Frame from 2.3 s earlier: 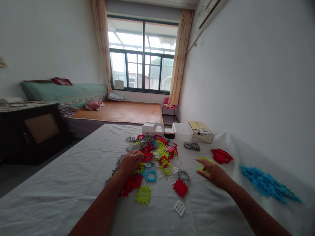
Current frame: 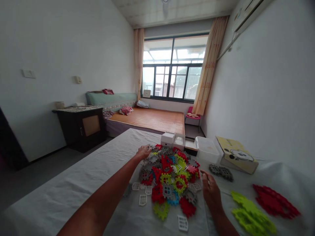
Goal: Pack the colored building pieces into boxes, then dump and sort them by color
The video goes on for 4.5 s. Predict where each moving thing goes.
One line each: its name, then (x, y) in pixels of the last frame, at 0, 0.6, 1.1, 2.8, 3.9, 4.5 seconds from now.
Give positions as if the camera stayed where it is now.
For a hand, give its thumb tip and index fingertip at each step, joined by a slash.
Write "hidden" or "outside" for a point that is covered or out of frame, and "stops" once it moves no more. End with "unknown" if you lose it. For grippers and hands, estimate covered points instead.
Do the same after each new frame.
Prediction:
grey square piece: (191, 195) (191, 195) (191, 195) (191, 195) (175, 220) (239, 210)
lime green toothed piece: hidden hidden (181, 174) (246, 210) hidden hidden
left hand: (152, 149)/(150, 148) (159, 152)/(161, 152) (163, 170)/(169, 170) (159, 175)/(164, 177) (161, 179)/(167, 182) (162, 177)/(167, 180)
right hand: (204, 175)/(201, 171) (194, 179)/(194, 167) (190, 182)/(185, 174) (240, 213)/(240, 202) (188, 208)/(187, 191) (237, 200)/(234, 192)

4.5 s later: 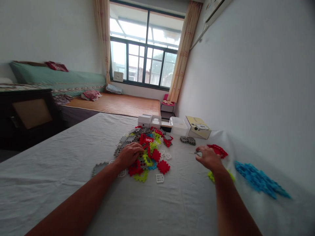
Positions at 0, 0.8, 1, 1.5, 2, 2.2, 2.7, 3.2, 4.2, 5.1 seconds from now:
grey square piece: (198, 154) (183, 138) (180, 139) hidden hidden hidden hidden hidden hidden hidden
lime green frame piece: hidden hidden hidden (153, 149) (154, 148) (162, 144) (218, 161) hidden hidden hidden
right hand: (197, 156)/(195, 151) (182, 138)/(183, 136) (177, 136)/(179, 137) (149, 158)/(149, 146) (160, 141)/(159, 145) (162, 140)/(162, 142) (218, 157)/(217, 156) (173, 163)/(171, 158) unknown

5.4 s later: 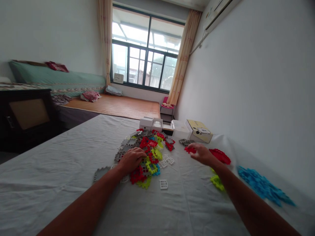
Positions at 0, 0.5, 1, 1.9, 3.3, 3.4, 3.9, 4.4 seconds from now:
solid lime green piece: hidden hidden hidden hidden (170, 158) (170, 158) (175, 158) (213, 166)
small white window piece: (170, 161) (170, 161) (172, 162) hidden (185, 158) (185, 159) stops
right hand: (192, 156)/(187, 152) (197, 148)/(195, 148) (171, 163)/(168, 163) (171, 165)/(169, 163) (182, 157)/(180, 154) (177, 159)/(175, 154) (178, 155)/(176, 158) (214, 169)/(214, 171)

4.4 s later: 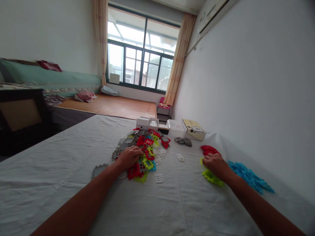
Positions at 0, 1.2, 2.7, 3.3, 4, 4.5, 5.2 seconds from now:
right hand: (205, 164)/(205, 166) (168, 154)/(165, 148) (165, 156)/(160, 153) (177, 153)/(175, 151) (162, 161)/(160, 157) (166, 154)/(164, 155) (163, 162)/(161, 160)

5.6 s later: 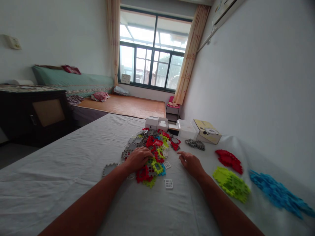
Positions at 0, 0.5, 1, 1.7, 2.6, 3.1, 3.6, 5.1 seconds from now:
blue square frame piece: (162, 170) (162, 170) (162, 170) (162, 170) (168, 162) (168, 162) (168, 162) (276, 181)
white window grid piece: (169, 184) (169, 184) (169, 184) (169, 184) (177, 171) (180, 164) (186, 160) hidden
small white window piece: (167, 165) (167, 165) (170, 165) (186, 159) hidden hidden hidden hidden
right hand: (181, 157)/(178, 154) (175, 161)/(172, 156) (170, 169)/(167, 167) (185, 157)/(183, 156) (176, 163)/(172, 160) (179, 166)/(175, 163) (187, 155)/(186, 155) (277, 179)/(278, 180)

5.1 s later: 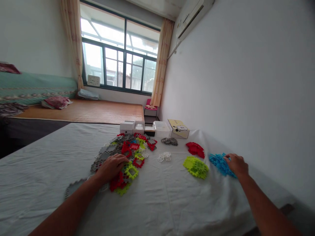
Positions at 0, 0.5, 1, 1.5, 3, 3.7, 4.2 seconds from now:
right hand: (224, 157)/(225, 158) (163, 161)/(161, 158) (148, 159)/(145, 155) (149, 156)/(150, 157) (151, 158)/(150, 159) (151, 163)/(149, 163) (151, 160)/(149, 156)

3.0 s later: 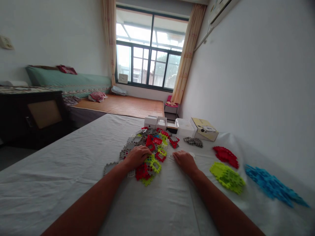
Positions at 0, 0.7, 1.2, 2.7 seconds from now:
right hand: (174, 154)/(173, 155) (173, 160)/(171, 159) (175, 157)/(172, 152) (229, 153)/(233, 152)

